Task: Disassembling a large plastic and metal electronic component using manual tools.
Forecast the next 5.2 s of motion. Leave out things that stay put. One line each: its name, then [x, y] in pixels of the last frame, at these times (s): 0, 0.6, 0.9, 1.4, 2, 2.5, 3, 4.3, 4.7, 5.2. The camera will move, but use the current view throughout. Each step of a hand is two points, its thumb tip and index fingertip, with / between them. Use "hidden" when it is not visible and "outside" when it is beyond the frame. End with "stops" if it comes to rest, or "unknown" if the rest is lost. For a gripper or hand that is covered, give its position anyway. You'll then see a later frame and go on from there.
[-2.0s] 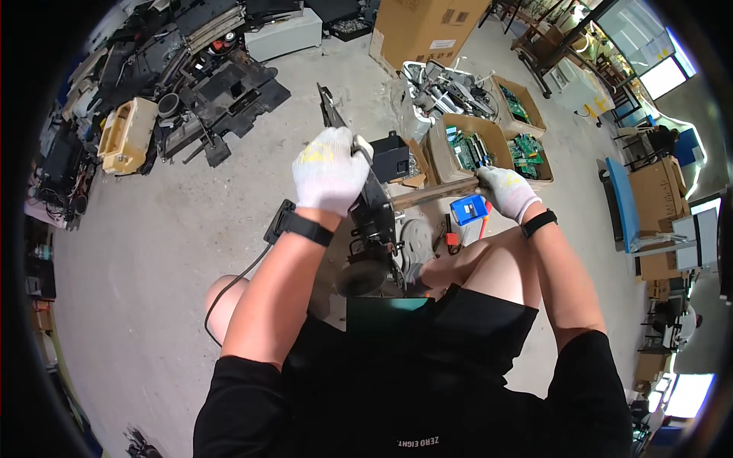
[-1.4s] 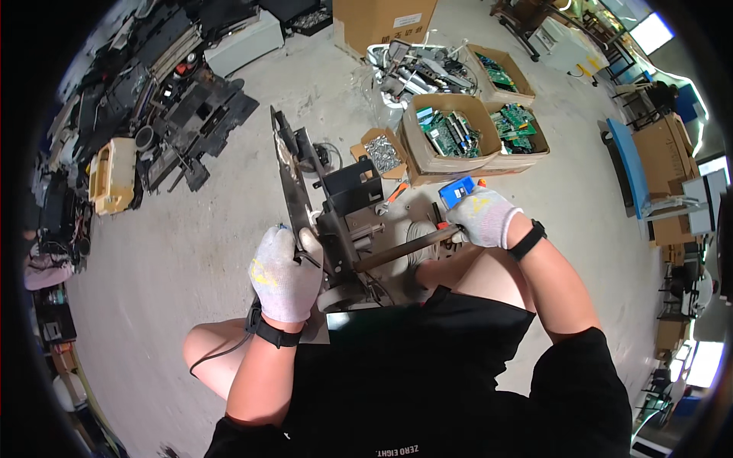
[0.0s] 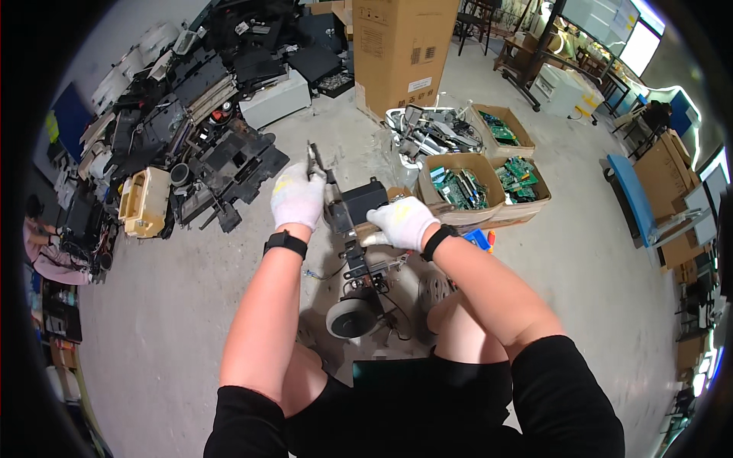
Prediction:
black metal chassis with wheels: [349, 240] [357, 225] [349, 222] [350, 220] [354, 218] [351, 216] [360, 215] [355, 222] [358, 218] [368, 218]
left hand: [320, 167]/[307, 175] [342, 222]/[347, 222] [334, 215]/[341, 216] [341, 214]/[341, 214] [348, 228]/[350, 218] [345, 221]/[355, 222] [362, 262]/[353, 220] [346, 213]/[340, 206] [344, 216]/[339, 213] [351, 225]/[352, 223]
right hand: [370, 244]/[382, 223] [373, 219]/[385, 208] [364, 214]/[377, 203] [367, 214]/[384, 202] [365, 222]/[375, 206] [354, 225]/[370, 216] [362, 219]/[376, 211] [360, 225]/[374, 217] [367, 217]/[380, 209] [380, 210]/[392, 205]

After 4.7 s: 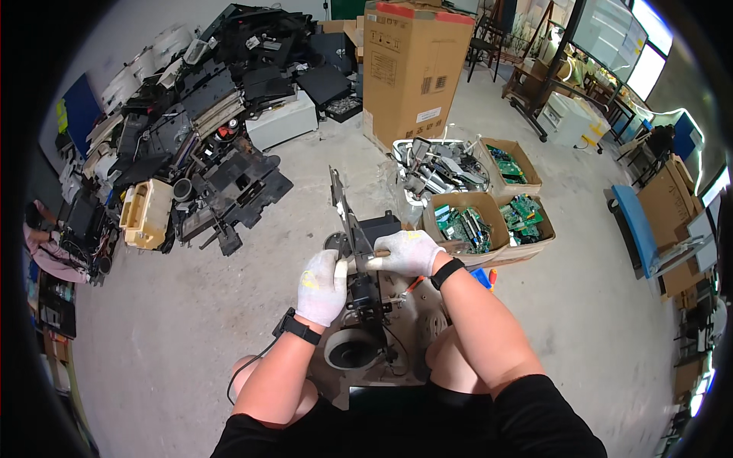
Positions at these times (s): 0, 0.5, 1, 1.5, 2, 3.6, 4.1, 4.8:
black metal chassis with wheels: [360, 266] [370, 266] [371, 263] [372, 259] [374, 261] stops
left hand: [346, 265]/[341, 261] [353, 272]/[354, 268] [354, 276]/[356, 268] [368, 292]/[376, 274] [363, 276]/[363, 261] [371, 275]/[375, 267] [366, 276]/[372, 265] [365, 279]/[370, 269]
right hand: [369, 268]/[383, 257] [383, 260]/[396, 252] [389, 260]/[401, 253] [392, 261]/[404, 251] [390, 261]/[402, 252] [390, 272]/[401, 257] [390, 274]/[402, 260] [388, 278]/[399, 264]

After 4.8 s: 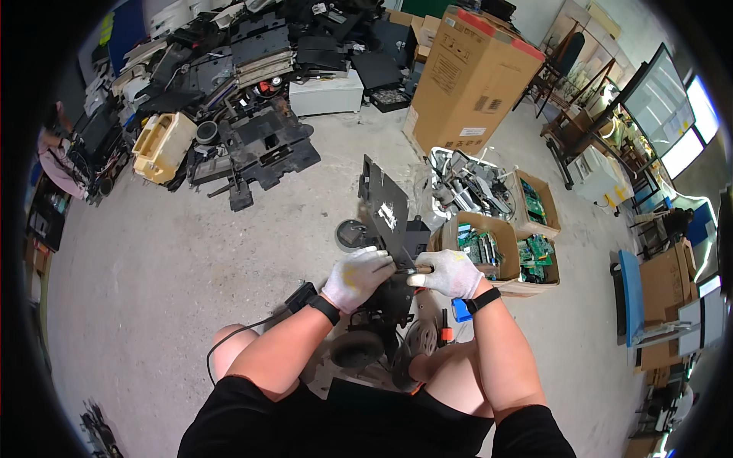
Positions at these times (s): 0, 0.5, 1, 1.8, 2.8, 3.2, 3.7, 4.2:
long hex key: [385, 267] [386, 271] [388, 276] [392, 292] [338, 247] [373, 250] [385, 250] [383, 257]
left hand: [384, 276]/[392, 268] [384, 281]/[393, 273] [386, 279]/[390, 268] [392, 263]/[400, 273] [339, 237]/[343, 245] [347, 241]/[351, 245] [362, 246]/[363, 240] [362, 255]/[357, 250]
right hand: [409, 281]/[420, 270] [412, 287]/[420, 270] [411, 287]/[419, 274] [407, 273]/[417, 265] [400, 270]/[410, 265] [407, 264]/[418, 258] [416, 259]/[426, 260] [413, 268]/[420, 261]

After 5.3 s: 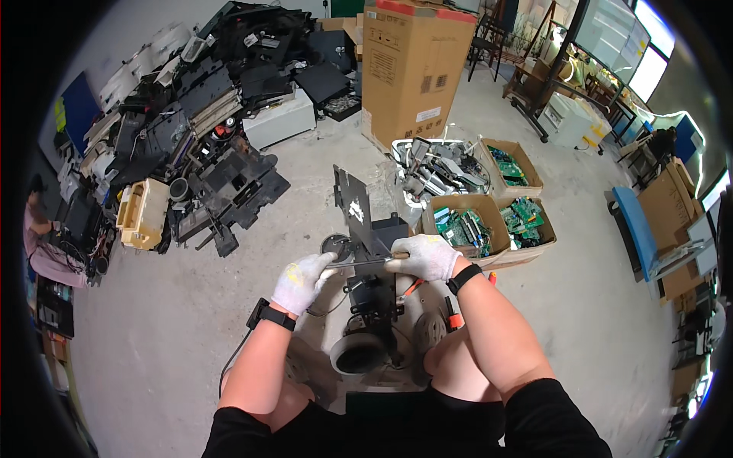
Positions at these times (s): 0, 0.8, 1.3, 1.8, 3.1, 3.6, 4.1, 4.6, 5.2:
black metal chassis with wheels: [369, 269] [374, 265] [367, 263] [360, 263] [348, 264] [354, 262] [357, 262] stops
long hex key: [357, 263] [362, 258] [359, 252] [348, 254] [332, 248] [335, 240] [340, 252] [337, 244] [347, 243]
left hand: [333, 271]/[332, 248] [335, 257]/[337, 278] [340, 265]/[338, 238] [332, 239]/[320, 267] [308, 246]/[303, 224] [308, 240]/[311, 230] [314, 261]/[318, 252] [314, 244]/[322, 260] [324, 264]/[327, 227]
right hand: [389, 267]/[399, 260] [392, 258]/[403, 254] [390, 248]/[385, 228] [377, 256]/[372, 236] [362, 253]/[360, 234] [367, 247]/[365, 229] [372, 245]/[369, 228] [367, 243]/[366, 226] [376, 240]/[373, 224]

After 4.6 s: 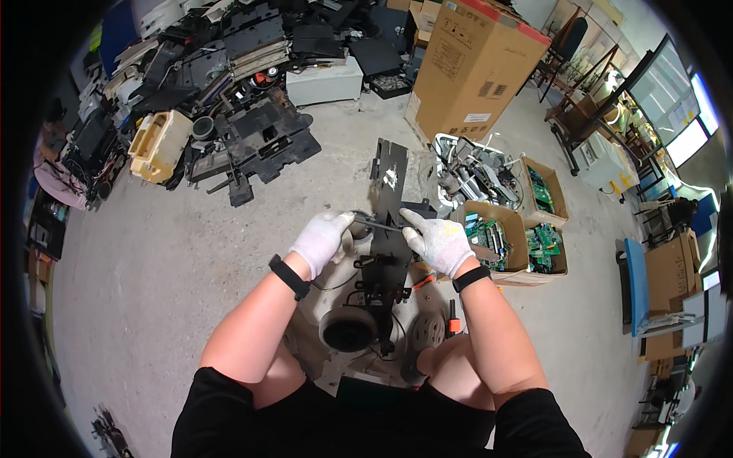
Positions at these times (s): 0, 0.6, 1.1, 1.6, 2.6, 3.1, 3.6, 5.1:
black metal chassis with wheels: [388, 245] [394, 244] [396, 247] [399, 249] [404, 251] [390, 252] [393, 252] [403, 247]
long hex key: [377, 224] [389, 226] [387, 229] [400, 233] [395, 236] [362, 235] [362, 233] [400, 231]
left hand: [352, 219]/[356, 237] [359, 242]/[372, 205] [354, 243]/[371, 218] [373, 245]/[390, 218] [369, 225]/[366, 224] [339, 218]/[343, 230] [345, 233]/[343, 222] [383, 252]/[383, 221]
right hand: [407, 231]/[408, 212] [417, 230]/[415, 212] [421, 241]/[417, 220] [425, 243]/[420, 221] [423, 248]/[420, 222] [404, 244]/[403, 222] [403, 240]/[403, 220] [425, 241]/[420, 220]

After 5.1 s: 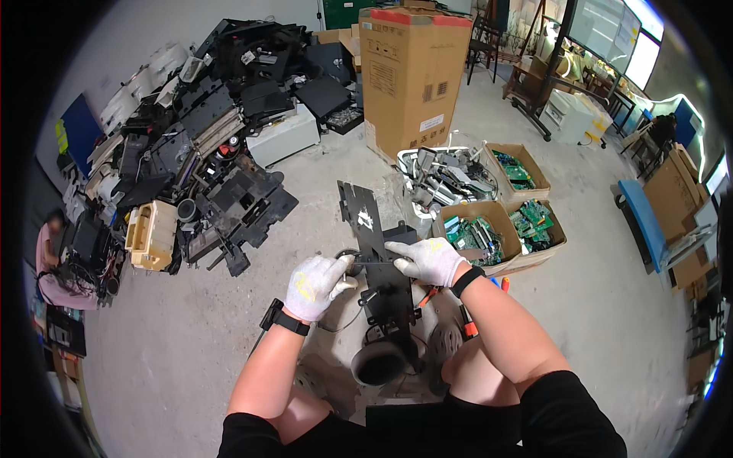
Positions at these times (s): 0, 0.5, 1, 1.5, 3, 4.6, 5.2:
black metal chassis with wheels: [381, 276] [387, 275] [383, 277] [386, 278] [381, 274] [352, 281] [358, 270]
long hex key: [369, 263] [368, 256] [369, 263] [373, 266] [355, 253] hidden hidden
left hand: [358, 288]/[351, 259] [352, 265]/[343, 253] [351, 253]/[347, 254] [358, 276]/[351, 263] [335, 255]/[337, 251] [343, 238]/[339, 249] [367, 265]/[356, 254]
right hand: [399, 265]/[391, 246] [400, 259]/[399, 240] [405, 261]/[400, 242] [404, 263]/[400, 242] [387, 250]/[387, 236] [371, 272]/[367, 258] [389, 265]/[399, 258]

